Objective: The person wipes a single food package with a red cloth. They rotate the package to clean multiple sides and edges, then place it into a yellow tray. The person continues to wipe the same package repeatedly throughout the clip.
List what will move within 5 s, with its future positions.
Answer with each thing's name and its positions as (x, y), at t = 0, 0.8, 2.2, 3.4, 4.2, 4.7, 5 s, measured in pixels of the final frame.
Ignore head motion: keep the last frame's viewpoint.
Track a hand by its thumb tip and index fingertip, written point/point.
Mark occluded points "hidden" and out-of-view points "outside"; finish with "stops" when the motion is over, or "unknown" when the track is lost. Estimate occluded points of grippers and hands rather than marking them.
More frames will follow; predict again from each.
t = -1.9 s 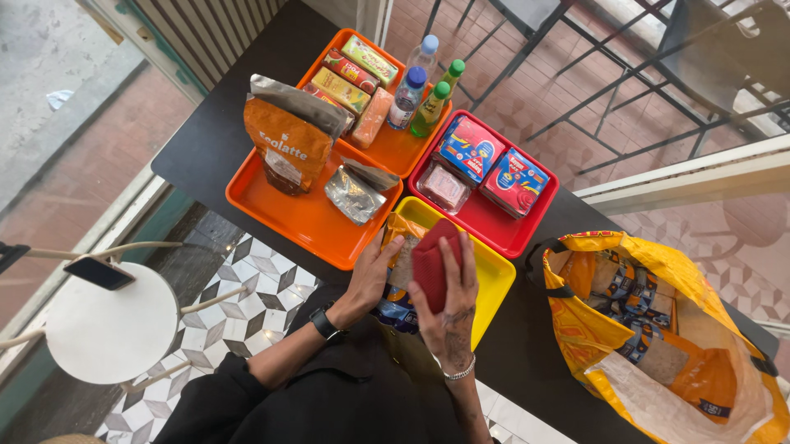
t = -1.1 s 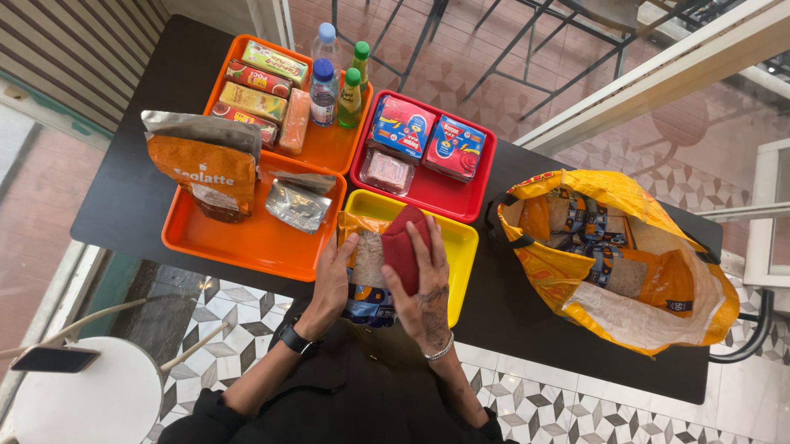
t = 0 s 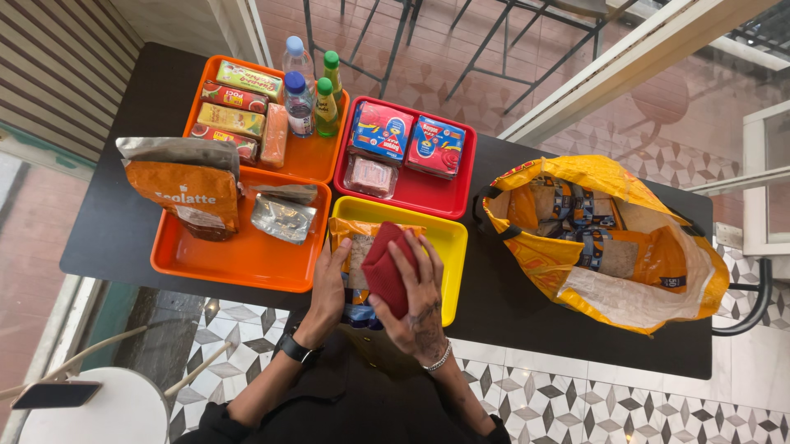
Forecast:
orange and blue Ecolatte pouch: (360, 269) (356, 250) (370, 224) (379, 261) (378, 275) stops
red cloth: (388, 268) (384, 281) (387, 308) (421, 277) (418, 260) (418, 261) (424, 254)
left hand: (344, 239)/(358, 230) (327, 228)/(344, 220) (321, 216)/(359, 198) (349, 241)/(355, 228) (359, 245)/(368, 233) stops
right hand: (371, 297)/(393, 244) (364, 312)/(384, 262) (368, 321)/(378, 311) (398, 295)/(429, 254) (396, 288)/(426, 231) (399, 284)/(432, 236) (402, 273)/(430, 228)

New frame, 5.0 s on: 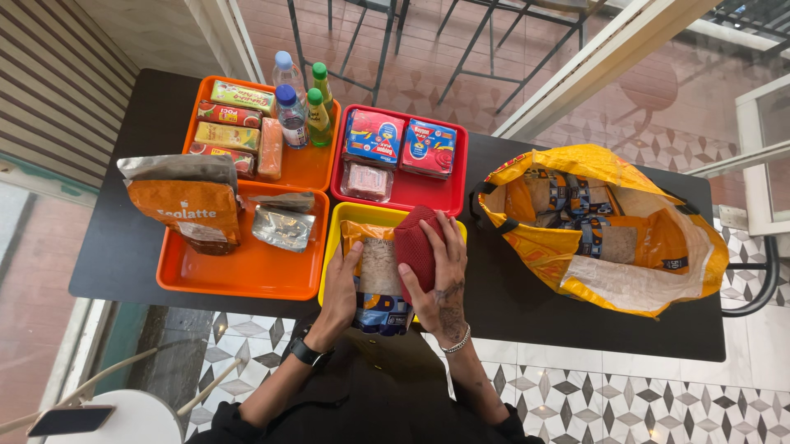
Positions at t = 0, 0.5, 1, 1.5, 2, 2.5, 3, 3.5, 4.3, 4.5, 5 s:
orange and blue Ecolatte pouch: (379, 274) (376, 275) (385, 286) (393, 282) (424, 270) (444, 251) (453, 246) (455, 240) (463, 239) (463, 238) (444, 220)
red cloth: (417, 248) (404, 249) (390, 261) (385, 259) (407, 249) (419, 259) (419, 261) (419, 265) (405, 242) (400, 263) (398, 267)
left hand: (356, 245)/(365, 229) (356, 245)/(370, 230) (388, 272)/(380, 240) (377, 269)/(381, 246) (400, 260)/(369, 228) (441, 309)/(429, 240) (442, 306)/(429, 243) (439, 309)/(411, 246) (429, 273)/(395, 211) (421, 289)/(394, 233) (421, 282)/(377, 239)
right hand: (398, 268)/(421, 221) (392, 268)/(412, 219) (441, 249)/(437, 218) (435, 258)/(442, 236) (448, 258)/(453, 238) (463, 250)/(468, 237) (477, 251)/(478, 239) (489, 243)/(492, 228) (505, 243)/(511, 225) (508, 243)/(507, 225) (483, 237)/(466, 217)

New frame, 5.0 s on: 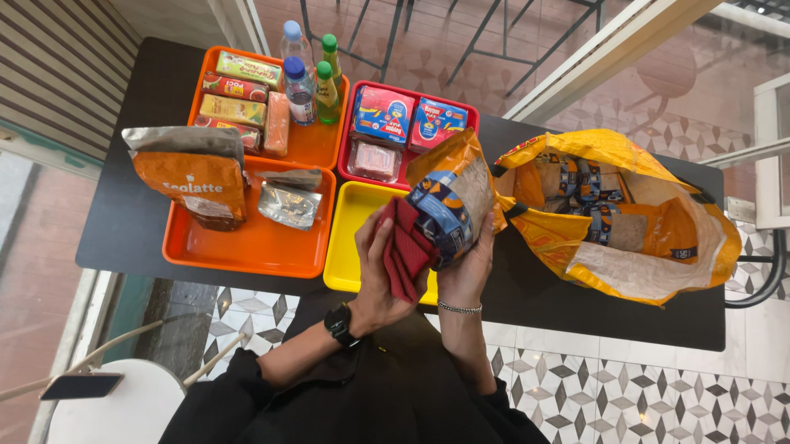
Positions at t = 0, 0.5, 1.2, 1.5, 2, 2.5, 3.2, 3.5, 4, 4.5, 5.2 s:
orange and blue Ecolatte pouch: (454, 200) (453, 197) (453, 209) (442, 238) (453, 242) (449, 241) (454, 244) (458, 247) (456, 249) (451, 253) (461, 240)
red cloth: (406, 248) (408, 248) (428, 243) (402, 222) (418, 259) (410, 262) (405, 233) (408, 240) (410, 234) (401, 230) (401, 247)
left hand: (429, 264)/(385, 218) (421, 275)/(401, 224) (425, 289)/(437, 222) (423, 252)/(400, 187) (434, 331)/(423, 239) (429, 305)/(417, 248) (428, 270)/(398, 203) (426, 282)/(411, 211) (431, 275)/(405, 206) (428, 263)/(386, 197) (429, 273)/(401, 213)
right hand: (495, 219)/(478, 198) (492, 217)/(472, 197) (481, 223)/(486, 209) (471, 233)/(477, 223) (478, 242)/(480, 230) (479, 241)/(480, 231) (495, 240)/(503, 220) (501, 243)/(508, 223) (496, 243)/(506, 221) (491, 246)/(500, 226) (509, 242)/(525, 220)

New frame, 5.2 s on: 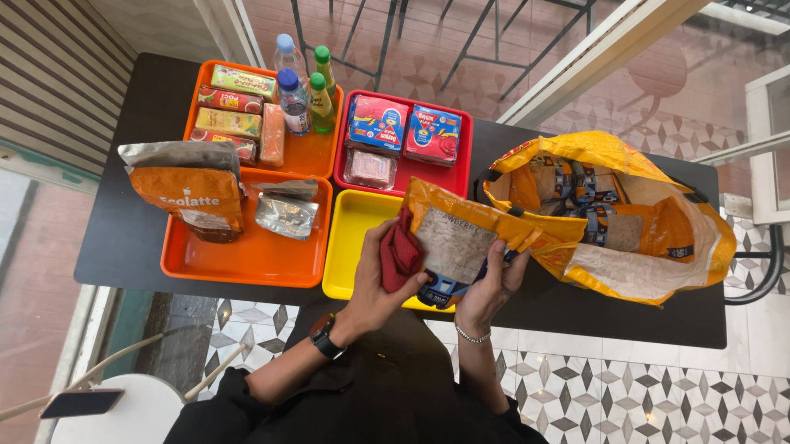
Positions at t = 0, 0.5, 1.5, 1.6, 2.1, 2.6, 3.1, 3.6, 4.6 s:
orange and blue Ecolatte pouch: (457, 244) (448, 249) (426, 223) (429, 232) (421, 261) (405, 264) (444, 214) (438, 210) (419, 244)
red cloth: (397, 253) (386, 246) (386, 246) (388, 245) (393, 240) (365, 238) (392, 246) (387, 243) (372, 243)
left hand: (425, 278)/(395, 219) (425, 282)/(414, 213) (423, 277)/(407, 206) (418, 278)/(411, 202) (410, 257)/(423, 213) (388, 261)/(393, 234) (430, 281)/(409, 210) (431, 285)/(416, 208) (413, 273)/(391, 211)
right hand: (503, 244)/(518, 222) (489, 246)/(513, 218) (442, 231)/(482, 205) (443, 229)/(463, 204) (439, 231)/(433, 216) (429, 275)/(426, 225) (468, 220)/(468, 201) (467, 219)/(481, 195) (429, 238)/(454, 199)

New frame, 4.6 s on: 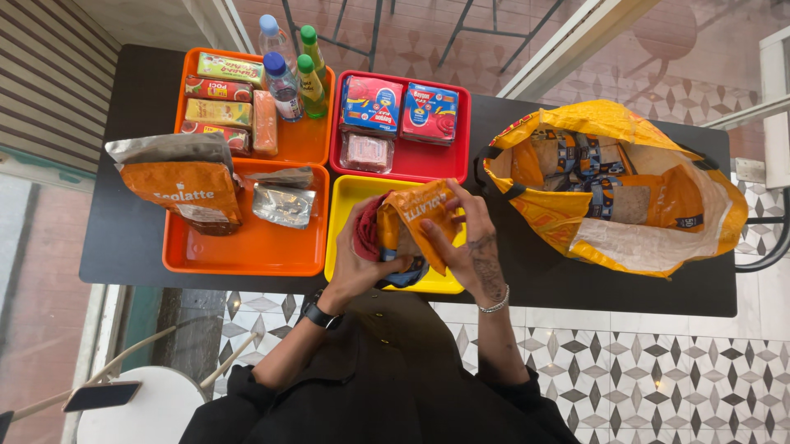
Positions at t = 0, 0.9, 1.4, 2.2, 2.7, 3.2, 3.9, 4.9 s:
orange and blue Ecolatte pouch: (415, 229) (422, 219) (447, 234) (428, 251) (436, 252) (437, 259) (422, 264) (421, 267)
red cloth: (367, 231) (381, 229) (414, 222) (408, 215) (415, 224) (425, 238) (412, 217) (423, 217)
left hand: (410, 259)/(385, 197) (413, 259)/(382, 192) (427, 249)/(413, 190) (370, 227)/(405, 173) (405, 250)/(403, 195) (412, 271)/(415, 208) (399, 236)/(406, 183) (404, 237)/(418, 181)
right hand: (425, 223)/(449, 181) (409, 241)/(442, 176) (478, 231)/(447, 202) (453, 256)/(440, 194) (449, 260)/(440, 195) (447, 262)/(440, 201) (437, 274)/(439, 203) (440, 269)/(439, 203)

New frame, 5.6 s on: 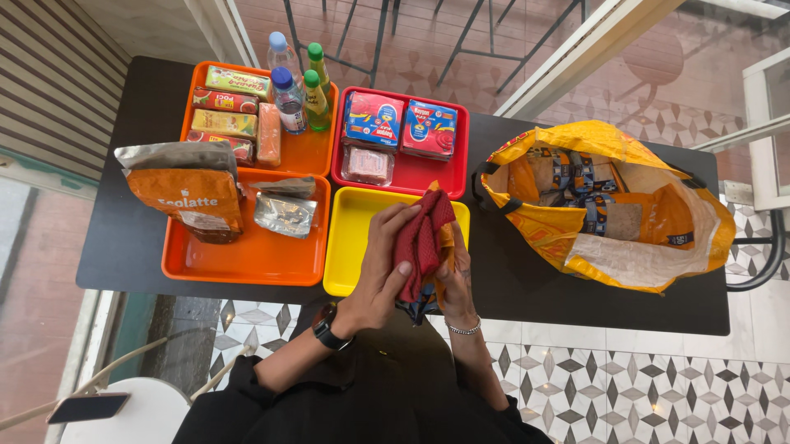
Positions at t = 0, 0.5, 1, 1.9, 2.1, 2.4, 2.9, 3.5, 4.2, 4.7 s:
orange and blue Ecolatte pouch: (434, 269) (434, 264) (459, 236) (483, 212) (484, 213) (477, 225) (431, 262) (438, 238) (414, 273) (402, 260)
red cloth: (422, 242) (421, 232) (429, 231) (417, 264) (418, 264) (389, 258) (409, 222) (436, 188) (429, 218) (495, 188)
left hand: (407, 265)/(409, 210) (409, 254)/(415, 203) (425, 256)/(428, 205) (442, 290)/(425, 263) (441, 288)/(425, 262) (412, 284)/(379, 236) (392, 233)/(382, 201) (439, 275)/(406, 199) (389, 279)/(399, 238) (390, 262)/(398, 239)
right hand: (442, 267)/(444, 211) (446, 273)/(442, 214) (480, 246)/(457, 211) (531, 220)/(472, 177) (530, 224)/(476, 177) (518, 230)/(483, 193) (446, 278)/(446, 204) (444, 262)/(484, 206) (468, 213)/(429, 206) (535, 196)/(520, 167)

